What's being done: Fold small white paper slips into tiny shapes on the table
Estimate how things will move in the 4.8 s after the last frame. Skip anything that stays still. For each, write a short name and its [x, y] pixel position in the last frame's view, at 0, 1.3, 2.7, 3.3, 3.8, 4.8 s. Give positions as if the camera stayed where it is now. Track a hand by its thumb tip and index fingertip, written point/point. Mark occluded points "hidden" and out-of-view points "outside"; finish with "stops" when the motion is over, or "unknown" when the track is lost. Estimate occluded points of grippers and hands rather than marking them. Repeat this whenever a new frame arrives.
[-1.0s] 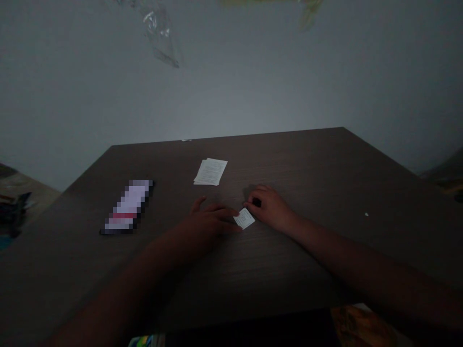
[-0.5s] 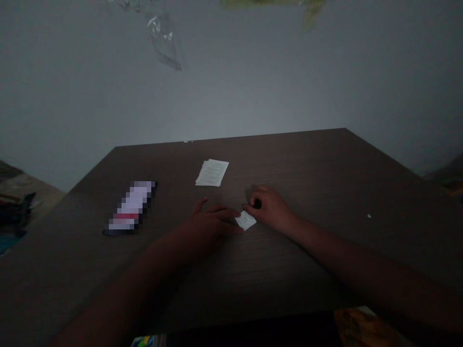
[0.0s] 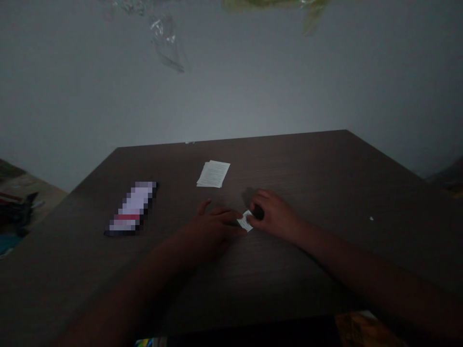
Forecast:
left hand: [226, 240]/[245, 237] [232, 237]/[245, 231] [237, 243]/[241, 220] [235, 224]/[237, 223] [236, 218]/[238, 222] [234, 215]/[240, 217]
right hand: [248, 217]/[251, 214] [251, 216]/[246, 221] [249, 239]/[242, 238] [249, 238]/[250, 240] [244, 224]/[243, 223] [249, 227]/[238, 224]

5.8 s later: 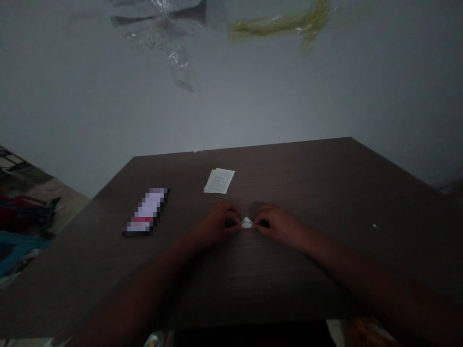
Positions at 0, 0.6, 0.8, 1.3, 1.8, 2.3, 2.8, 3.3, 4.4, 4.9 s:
right hand: [253, 227]/[252, 231] [250, 219]/[253, 224] [250, 218]/[250, 220] [250, 233]/[240, 228] [250, 239]/[239, 226] [251, 241]/[241, 224] [252, 238]/[238, 225] [249, 227]/[246, 227] [244, 237]/[236, 232] [250, 228]/[248, 223]

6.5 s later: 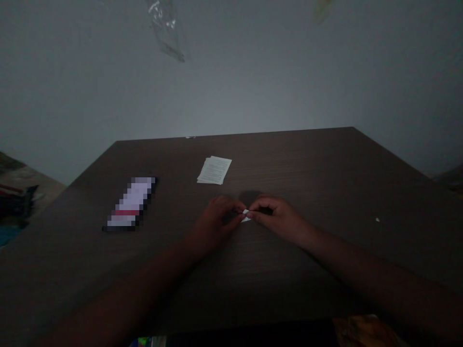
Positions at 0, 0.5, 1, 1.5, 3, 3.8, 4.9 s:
left hand: [240, 215]/[244, 214] [241, 218]/[244, 219] [234, 221]/[234, 222] [232, 220]/[233, 221] [233, 219]/[238, 215] [238, 221]/[239, 220] [237, 219]/[239, 220]
right hand: [243, 215]/[247, 221] [243, 218]/[247, 223] [249, 211]/[247, 216] [248, 228]/[244, 229] [248, 219]/[243, 220] [246, 216]/[243, 219] [244, 210]/[247, 187]

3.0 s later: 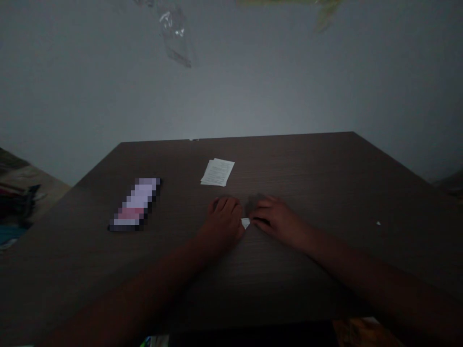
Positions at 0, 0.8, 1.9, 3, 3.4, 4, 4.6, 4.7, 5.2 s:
right hand: [251, 221]/[245, 222] [248, 218]/[245, 221] [246, 212]/[249, 189] [253, 224]/[238, 225] [252, 229]/[240, 227] [253, 237]/[247, 240] [252, 241]/[243, 240] [252, 241]/[248, 244] [254, 222]/[246, 227]

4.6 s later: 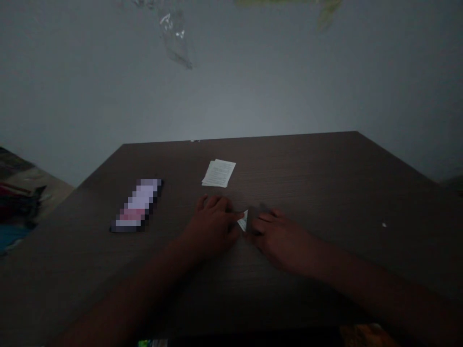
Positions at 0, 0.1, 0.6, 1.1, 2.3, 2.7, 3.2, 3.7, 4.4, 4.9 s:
left hand: [235, 227]/[245, 218] [238, 226]/[243, 219] [239, 227]/[245, 219] [247, 221]/[250, 214] [242, 224]/[249, 212] [241, 221]/[249, 215] [238, 224]/[250, 222] [237, 242]/[250, 229] [239, 252]/[251, 229] [235, 255]/[250, 233]
right hand: [253, 242]/[245, 241] [254, 242]/[250, 245] [256, 223]/[248, 228] [248, 217]/[246, 218] [252, 220]/[247, 221] [253, 220]/[248, 221] [255, 222]/[249, 227] unknown

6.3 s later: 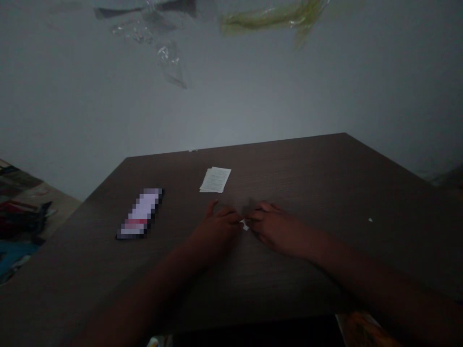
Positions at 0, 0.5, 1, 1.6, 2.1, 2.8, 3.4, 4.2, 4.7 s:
small folded white paper slip: [245, 226] hidden hidden [246, 223] [246, 223] [246, 219] [242, 218] [241, 207] [245, 210]
left hand: [232, 233]/[242, 232] [239, 239]/[246, 232] [247, 254]/[252, 233] [240, 230]/[242, 230] [237, 222]/[240, 220] [241, 220]/[245, 221] [236, 218]/[237, 221] [226, 208]/[224, 211] [227, 217]/[239, 217]

